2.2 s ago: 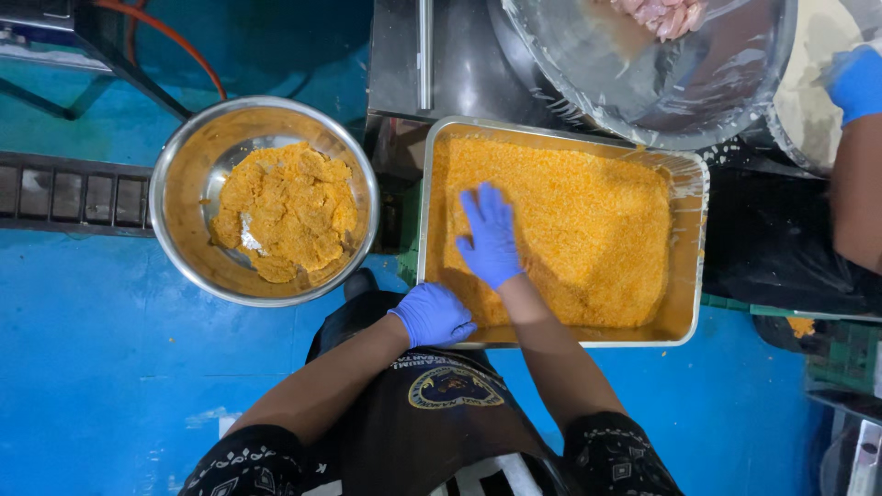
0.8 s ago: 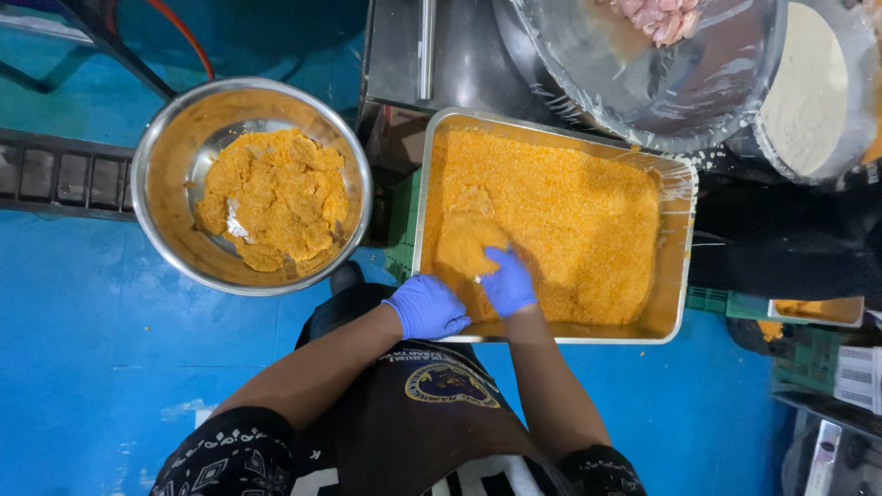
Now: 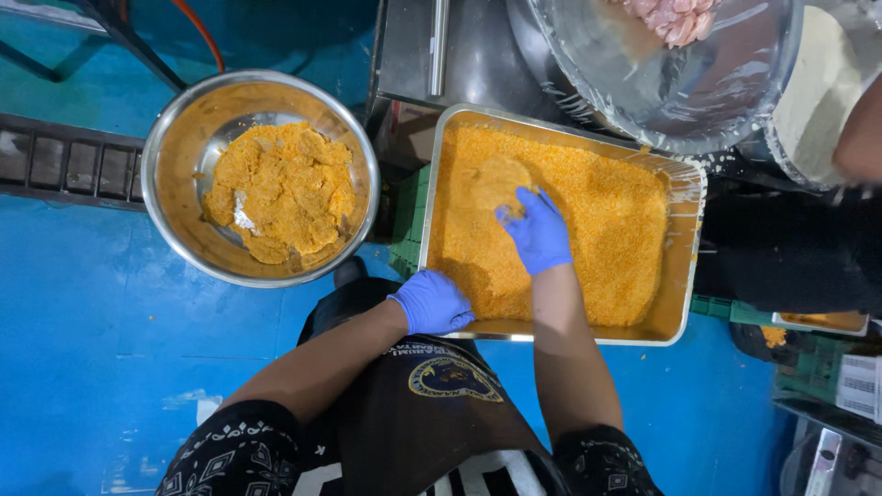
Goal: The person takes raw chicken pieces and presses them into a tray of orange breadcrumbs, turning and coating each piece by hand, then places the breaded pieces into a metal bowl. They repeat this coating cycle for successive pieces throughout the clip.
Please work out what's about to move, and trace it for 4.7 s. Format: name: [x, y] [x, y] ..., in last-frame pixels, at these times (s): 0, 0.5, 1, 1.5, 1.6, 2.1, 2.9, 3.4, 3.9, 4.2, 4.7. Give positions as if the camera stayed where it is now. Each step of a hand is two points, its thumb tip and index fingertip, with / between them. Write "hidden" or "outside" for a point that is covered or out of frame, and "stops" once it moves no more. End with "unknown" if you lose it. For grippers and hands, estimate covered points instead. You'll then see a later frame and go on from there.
breaded chicken piece: [500, 186] [496, 200] [507, 199] [507, 199] [507, 199] [490, 184] [500, 212] [482, 219] [354, 213] [275, 221] hidden
left hand: [468, 319]/[449, 315] [477, 309]/[457, 305] [487, 319]/[470, 314] [487, 313]/[466, 308] [490, 314]/[469, 309] [482, 321]/[461, 318] [467, 337]/[448, 333] [456, 334]/[437, 329] [444, 348]/[427, 342] [463, 326]/[446, 322] [498, 300]/[475, 297]
right hand: [522, 193]/[522, 185] [458, 220]/[499, 180] [459, 260]/[470, 219] [515, 216]/[511, 203] [520, 204]/[530, 187] [467, 185]/[471, 173] [474, 217]/[500, 192] [488, 215]/[495, 200] [403, 210]/[408, 183] [472, 235]/[493, 202] [504, 281]/[522, 248]

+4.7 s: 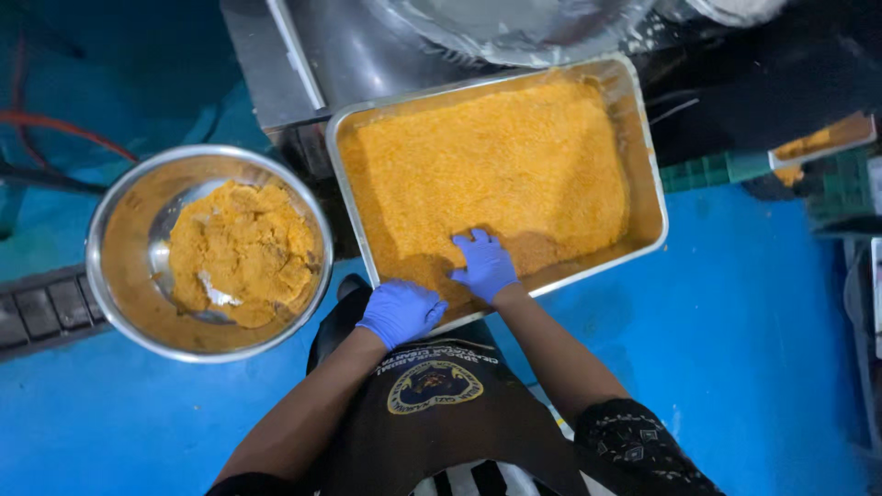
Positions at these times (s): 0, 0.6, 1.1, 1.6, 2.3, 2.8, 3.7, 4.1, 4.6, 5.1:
breaded chicken piece: hidden hidden [519, 179] [418, 202] [435, 194] [428, 197] [438, 192] [405, 195] [402, 198] [413, 198]
left hand: [443, 307]/[423, 310] [445, 315]/[425, 317] [435, 310]/[418, 316] [431, 310]/[412, 311] [437, 310]/[419, 311] [437, 316]/[419, 316] [427, 312]/[409, 312] [431, 310]/[413, 311] [429, 315]/[412, 315] [424, 315]/[406, 316]
right hand: [452, 277]/[456, 237] [484, 233]/[510, 184] [514, 186]/[525, 178] [421, 269]/[440, 234] [387, 214]/[425, 161] [395, 214]/[411, 169] [445, 188]/[444, 174] [400, 217]/[429, 167] [374, 245]/[375, 186] [419, 259]/[413, 239]

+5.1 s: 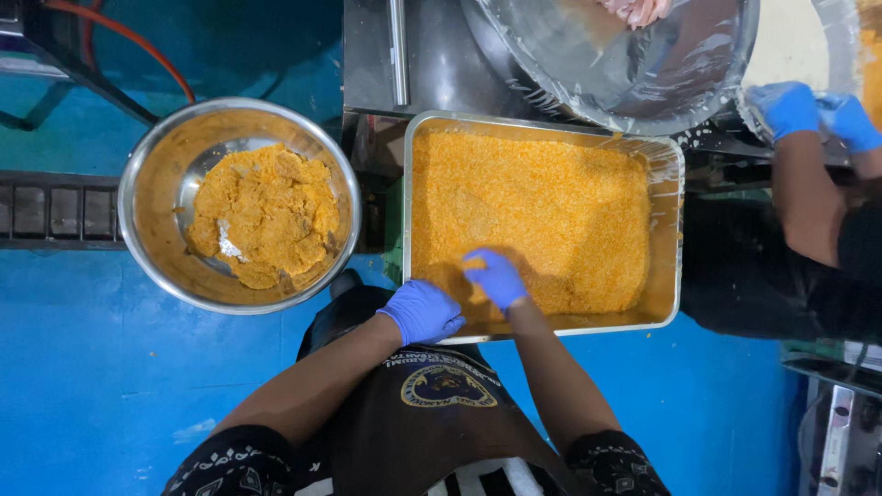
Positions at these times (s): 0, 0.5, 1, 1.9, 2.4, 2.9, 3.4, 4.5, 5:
breaded chicken piece: [473, 214] [498, 217] [512, 207] [253, 233] hidden hidden hidden hidden hidden
right hand: [461, 270]/[460, 251] [473, 229]/[483, 196] [512, 209]/[515, 200] [455, 289]/[470, 255] [544, 252]/[540, 245] [530, 282]/[578, 232] [541, 253]/[559, 222] [543, 269]/[582, 219] [549, 266]/[577, 234]

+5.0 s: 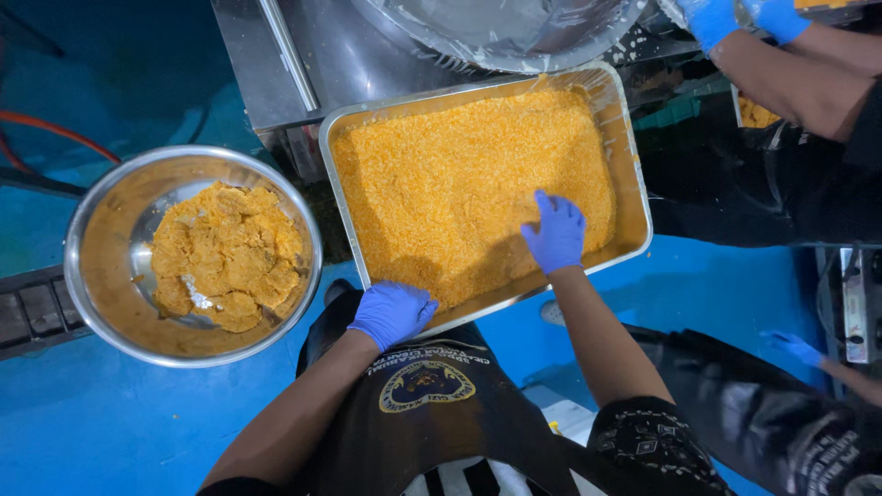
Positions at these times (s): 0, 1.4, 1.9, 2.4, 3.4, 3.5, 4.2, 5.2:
right hand: [518, 230]/[536, 190] [454, 259]/[473, 220] [452, 203]/[450, 186] [402, 225]/[431, 170] [438, 226]/[431, 191] [438, 222]/[434, 191] [446, 263]/[459, 230] [378, 233]/[401, 176]

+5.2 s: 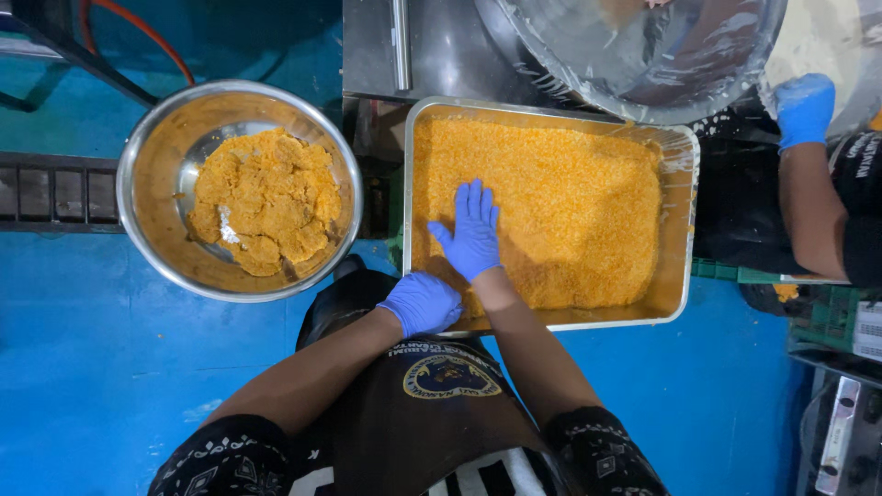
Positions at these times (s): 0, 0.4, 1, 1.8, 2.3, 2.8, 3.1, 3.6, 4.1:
breaded chicken piece: [473, 214] [504, 220] [525, 220] [251, 218] hidden hidden hidden hidden hidden
breaded chicken piece: hidden hidden hidden hidden hidden hidden hidden [584, 215] [495, 209]
right hand: [425, 225]/[465, 177] [462, 254]/[494, 191] [520, 227]/[530, 213] [434, 216]/[445, 202] [605, 238]/[589, 250] [595, 223]/[571, 212] [571, 210]/[579, 201] [566, 210]/[613, 204] [515, 221]/[520, 207]

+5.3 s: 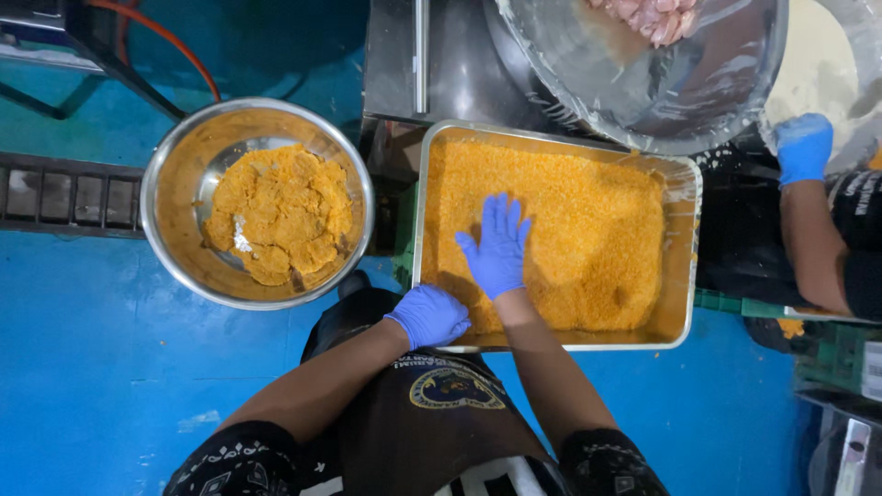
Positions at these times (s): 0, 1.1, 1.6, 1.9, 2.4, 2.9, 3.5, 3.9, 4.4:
breaded chicken piece: [496, 225] [492, 232] [476, 234] [476, 234] [477, 228] [497, 231] [521, 223] [436, 219] [254, 223]
right hand: [453, 232]/[490, 193] [488, 236]/[498, 221] [476, 279]/[488, 261] [491, 239]/[499, 221] [433, 245]/[466, 201] [458, 261]/[489, 203] [518, 234]/[527, 224] [448, 221]/[449, 207] [487, 239]/[494, 226]

